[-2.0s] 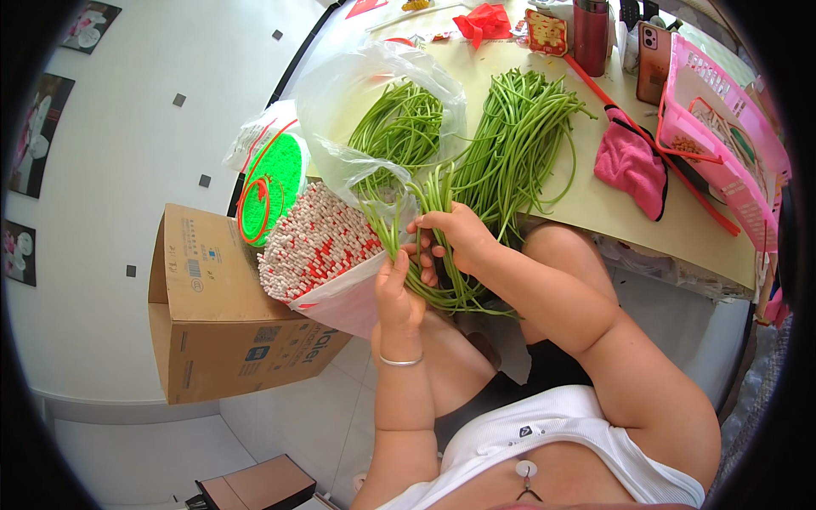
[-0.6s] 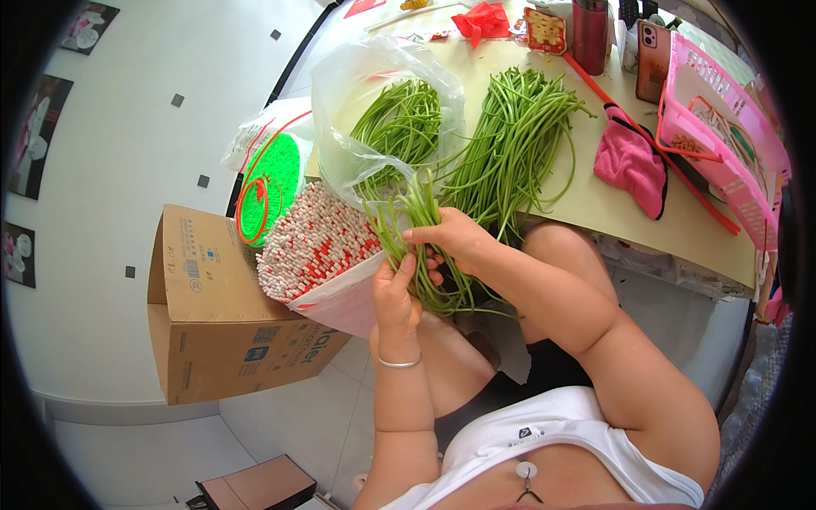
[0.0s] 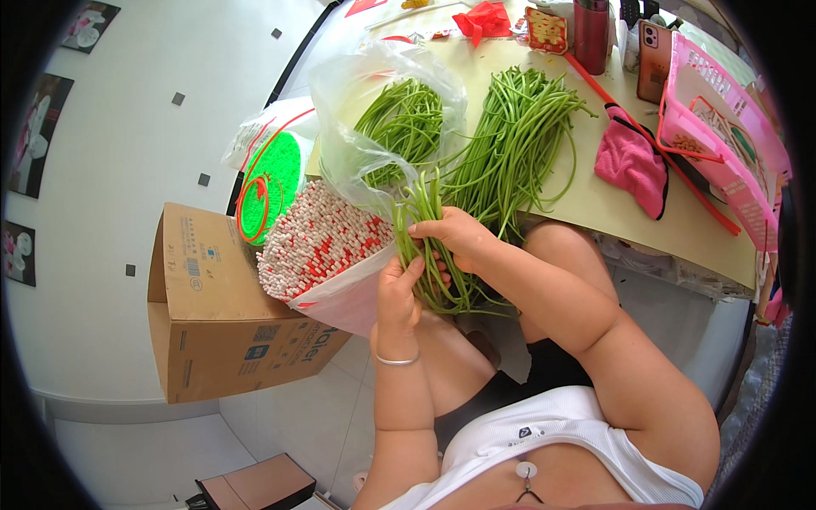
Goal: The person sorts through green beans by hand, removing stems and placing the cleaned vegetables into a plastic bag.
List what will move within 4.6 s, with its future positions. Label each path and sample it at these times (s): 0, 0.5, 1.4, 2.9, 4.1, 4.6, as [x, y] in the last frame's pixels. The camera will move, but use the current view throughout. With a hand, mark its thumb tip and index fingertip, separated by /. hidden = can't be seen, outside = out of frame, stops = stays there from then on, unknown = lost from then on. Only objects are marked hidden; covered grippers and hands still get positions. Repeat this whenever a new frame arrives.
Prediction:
bunch of green stalks: [426, 247] [433, 244] [439, 235] [435, 227] [501, 23] [524, 130]
left hand: [416, 255]/[424, 244] [407, 248]/[419, 246] [413, 252]/[422, 254] [457, 261]/[446, 244] [515, 61]/[494, 66] [516, 138]/[505, 126]
right hand: [413, 227]/[412, 233] [412, 233]/[413, 232] [417, 219]/[417, 217] [423, 191]/[412, 191] [626, 119]/[605, 125] [570, 89]/[531, 87]

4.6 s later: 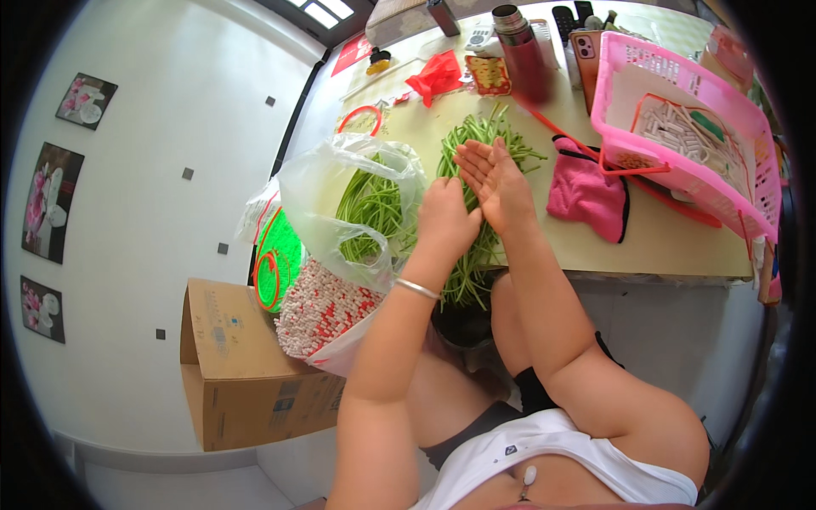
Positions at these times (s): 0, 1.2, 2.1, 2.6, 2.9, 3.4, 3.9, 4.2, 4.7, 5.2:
bunch of green stalks: hidden [372, 208] [365, 201] [359, 198] [366, 206] [316, 207] [322, 191] [319, 202] [199, 242] [250, 236]
left hand: [465, 198]/[454, 188] [344, 194]/[342, 190] [334, 195]/[330, 190] [345, 198]/[341, 193] [343, 224]/[337, 211] [306, 221]/[297, 214] [322, 189]/[317, 179] [319, 213]/[323, 202] [147, 218]/[160, 220] [223, 218]/[224, 220]
right hand: [502, 139]/[469, 145] [399, 196]/[399, 181] [392, 205]/[390, 189] [397, 200]/[392, 177] [407, 190]/[402, 163] [397, 202]/[390, 183] [376, 240]/[377, 234] [390, 217]/[393, 197] [386, 222]/[377, 219] [370, 304]/[362, 298]

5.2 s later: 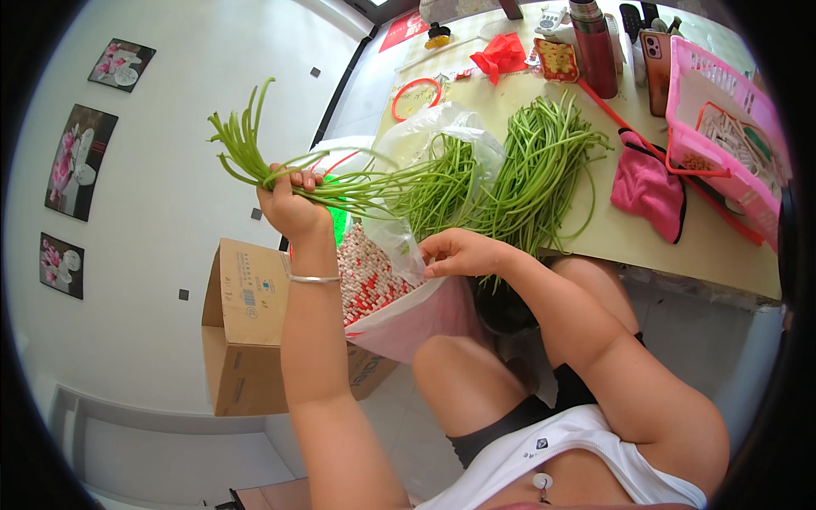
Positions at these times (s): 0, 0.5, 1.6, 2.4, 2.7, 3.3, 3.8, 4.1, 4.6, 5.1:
bunch of green stalks: [306, 189] [237, 221] [428, 335] [429, 329] [432, 325] [403, 339] [400, 340] [406, 341] [429, 330] [426, 327]
left hand: [277, 167]/[278, 169] [203, 195]/[214, 200] [415, 313]/[418, 311] [425, 318]/[426, 300] [434, 313]/[432, 303] [388, 325]/[388, 323] [386, 330]/[388, 321] [395, 332]/[400, 318] [410, 321]/[429, 306] [411, 312]/[419, 304]
right hand: [427, 276]/[417, 269] [462, 184]/[457, 183] [436, 307]/[422, 294] [437, 271]/[427, 280] [441, 261]/[447, 275] [491, 199]/[484, 218] [477, 298]/[482, 295] [469, 314]/[467, 303] [440, 265]/[436, 271] [454, 256]/[444, 256]

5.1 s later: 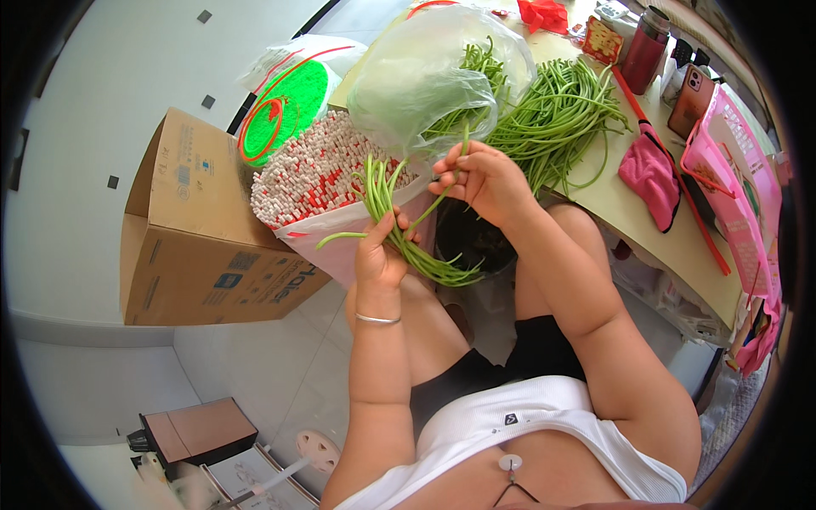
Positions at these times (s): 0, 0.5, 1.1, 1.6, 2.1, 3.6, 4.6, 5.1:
bunch of green stalks: [398, 236] [401, 228] [408, 214] [403, 211] [411, 215] [418, 213] stops
left hand: [386, 214]/[395, 208] [395, 216]/[400, 206] [423, 218]/[421, 201] [413, 214]/[407, 201] [422, 217]/[422, 204] [417, 218]/[414, 208] stops
right hand: [462, 159]/[451, 156] [441, 184]/[429, 187] [415, 201]/[412, 198] [424, 191]/[428, 195] [425, 182]/[420, 192] [420, 197]/[420, 194] [419, 193]/[425, 202] [423, 181]/[421, 186]

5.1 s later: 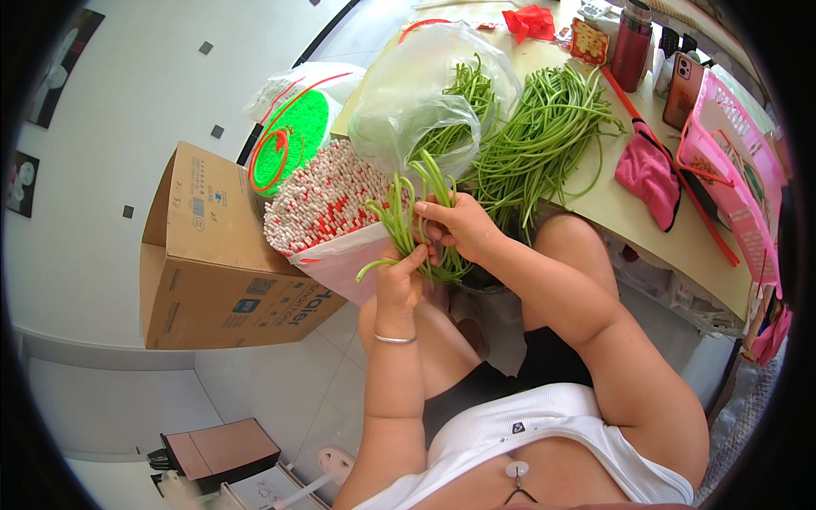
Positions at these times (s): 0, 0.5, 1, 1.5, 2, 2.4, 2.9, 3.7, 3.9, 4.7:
bunch of green stalks: [423, 232] [417, 233] [424, 233] [432, 236] [433, 238] [430, 239] [441, 227] [510, 187] [431, 225] [443, 230]
left hand: [421, 243]/[421, 234] [422, 239]/[421, 224] [424, 238]/[427, 227] [408, 233]/[417, 232] [409, 230]/[424, 227] [394, 232]/[409, 230] [373, 233]/[388, 228] [358, 236]/[374, 233] [391, 231]/[405, 229] [405, 231]/[418, 232]
right hand: [422, 204]/[421, 209] [414, 224]/[414, 225] [412, 220]/[415, 220] [421, 209]/[426, 214] [422, 216]/[422, 216] [416, 225]/[412, 223] [427, 199]/[423, 199] [492, 148]/[491, 150] [420, 228]/[421, 217] [426, 210]/[429, 207]

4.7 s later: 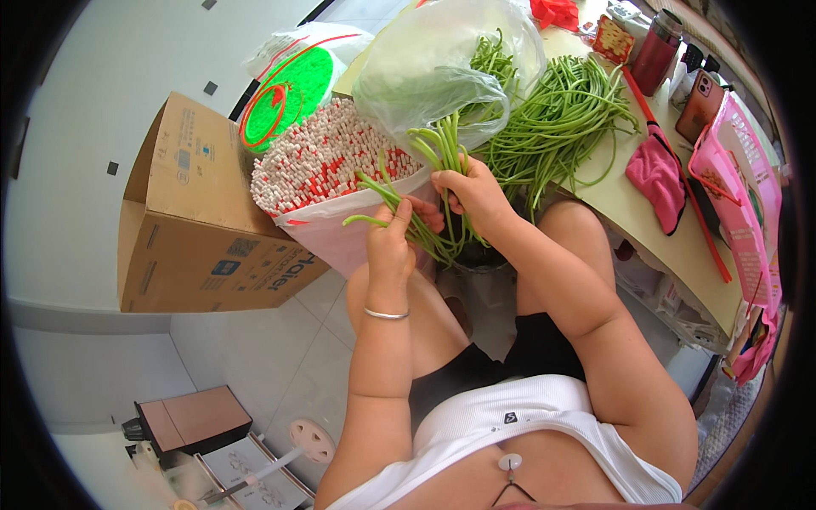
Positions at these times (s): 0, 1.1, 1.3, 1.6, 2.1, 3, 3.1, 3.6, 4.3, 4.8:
bunch of green stalks: [446, 201] [437, 203] [435, 208] [431, 219] [457, 185] [532, 143] [531, 138] [520, 148] [474, 199] [471, 182]
single green stalk: hidden hidden hidden hidden hidden hidden hidden hidden [357, 239] [460, 173]
left hand: [406, 198]/[419, 200] [425, 201]/[440, 210] [420, 201]/[436, 214] [442, 220]/[444, 226] [433, 218]/[437, 211] [468, 312]/[459, 308] [466, 312]/[457, 307] [463, 310]/[453, 301] [337, 169]/[346, 156] [481, 215]/[503, 215]
right hand: [431, 178]/[434, 176] [422, 191]/[425, 194] [415, 198]/[425, 207] [410, 216]/[418, 218] [437, 164]/[434, 172] [522, 110]/[515, 120] [523, 108]/[515, 118] [505, 121]/[500, 129] [449, 177]/[445, 178] [456, 148]/[437, 154]

